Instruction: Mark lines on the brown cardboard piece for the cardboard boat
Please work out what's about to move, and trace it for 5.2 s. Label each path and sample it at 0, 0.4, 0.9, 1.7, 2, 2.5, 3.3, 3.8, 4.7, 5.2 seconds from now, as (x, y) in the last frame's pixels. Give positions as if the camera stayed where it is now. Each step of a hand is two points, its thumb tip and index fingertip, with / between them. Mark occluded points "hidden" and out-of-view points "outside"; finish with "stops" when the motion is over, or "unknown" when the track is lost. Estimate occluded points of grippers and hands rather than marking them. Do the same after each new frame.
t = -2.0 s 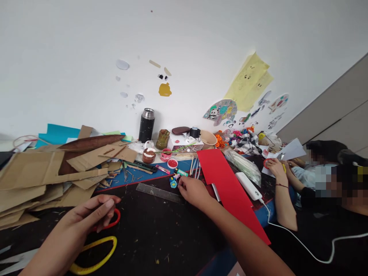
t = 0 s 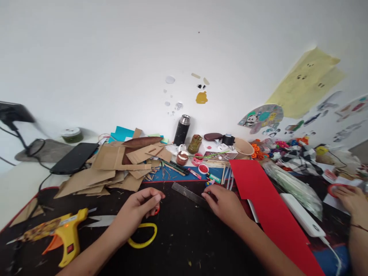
long brown cardboard boat hull: (142, 143) (142, 143) (142, 143) (142, 143) (142, 143) (147, 140) (144, 138) (146, 142) (153, 184) (154, 183)
left hand: (166, 193)/(164, 199) (170, 215)/(171, 219) (169, 219)/(173, 221) (172, 221)/(160, 231) (146, 156)/(141, 153) (144, 145)/(141, 138) (143, 138)/(140, 132) (139, 153)/(132, 143) (141, 187)/(144, 168) (125, 168)/(124, 167)
right hand: (205, 193)/(204, 195) (196, 199)/(193, 200) (175, 199)/(172, 193) (161, 183)/(158, 183) (162, 188)/(157, 188) (163, 187)/(159, 185) (161, 190)/(157, 190) (163, 186)/(160, 185) (181, 168)/(175, 169) (177, 171)/(171, 172)

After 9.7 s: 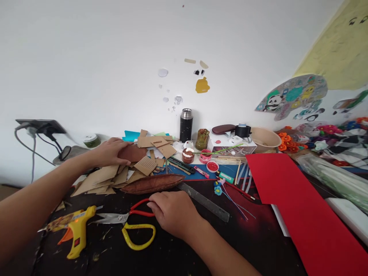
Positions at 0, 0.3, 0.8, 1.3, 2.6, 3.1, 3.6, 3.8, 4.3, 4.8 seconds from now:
brown rectangular cardboard piece: (132, 153) (121, 152) (120, 155) (149, 179) (139, 171) (142, 173) (143, 177) (143, 178) (144, 177) (140, 175)
left hand: (131, 161)/(133, 144) (121, 160)/(120, 141) (124, 165)/(122, 139) (154, 189)/(156, 157) (136, 165)/(135, 173) (137, 168)/(135, 177) (138, 168)/(139, 174) (139, 169)/(140, 175) (138, 169)/(139, 174) (137, 167)/(136, 174)
right hand: (148, 205)/(152, 205) (149, 202)/(150, 202) (155, 193)/(151, 194) (173, 166)/(175, 178) (180, 164)/(183, 174) (179, 168)/(185, 179) (182, 164)/(185, 178) (181, 165)/(185, 176) (182, 165)/(185, 178) (178, 167)/(183, 181)

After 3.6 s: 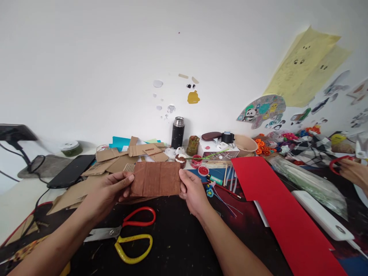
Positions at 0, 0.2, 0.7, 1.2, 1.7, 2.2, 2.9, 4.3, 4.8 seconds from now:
brown rectangular cardboard piece: (156, 179) (156, 180) (156, 179) (153, 176) (160, 170) (149, 174) (155, 175) (162, 171) (193, 154)
left hand: (135, 175)/(133, 182) (136, 176)/(135, 183) (135, 176)/(134, 181) (134, 174)/(130, 182) (132, 173)/(138, 170) (133, 171)/(127, 175) (144, 180)/(141, 181) (112, 159)/(120, 160) (126, 152)/(121, 155)
right hand: (179, 168)/(181, 182) (179, 169)/(180, 181) (180, 169)/(180, 182) (175, 171)/(178, 185) (178, 168)/(182, 182) (168, 177)/(169, 192) (168, 176)/(171, 187) (178, 170)/(179, 180) (203, 156)/(203, 171)

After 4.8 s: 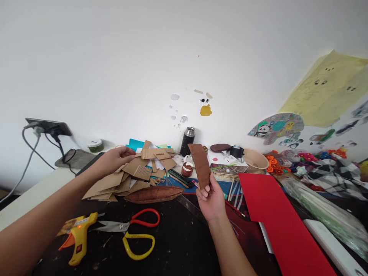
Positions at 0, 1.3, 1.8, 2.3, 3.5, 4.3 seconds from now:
long brown cardboard boat hull: (152, 195) (160, 201) (157, 209) (155, 206) (160, 211) (168, 214)
brown rectangular cardboard piece: (200, 165) (182, 172) (178, 175) (170, 180) stops
left hand: (140, 155)/(136, 157) (146, 210)/(157, 198) (143, 218)/(157, 200) (157, 172)/(153, 182) (154, 216)/(159, 208) (163, 222)/(170, 213)
right hand: (209, 169)/(208, 183) (194, 175)/(195, 187) (191, 176)/(192, 188) (185, 180)/(187, 189) stops

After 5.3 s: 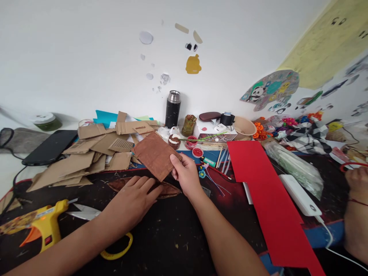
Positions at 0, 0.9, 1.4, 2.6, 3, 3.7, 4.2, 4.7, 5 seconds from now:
long brown cardboard boat hull: (158, 189) (144, 188) (145, 188) (155, 190) (155, 190) (129, 175) (133, 175) (139, 174) (143, 173)
left hand: (152, 195)/(162, 190) (127, 190)/(127, 187) (131, 193)/(134, 184) (151, 198)/(157, 191) (149, 198)/(156, 190) (116, 183)/(122, 156) (119, 175)/(132, 155) (122, 170)/(141, 153) (126, 164)/(148, 150)
right hand: (168, 153)/(173, 164) (172, 151)/(176, 162) (170, 152)/(174, 163) (172, 151)/(175, 162) (172, 151)/(176, 162) (163, 157)/(169, 167) (159, 169)/(162, 170) (161, 160)/(159, 167) (156, 164)/(154, 170)

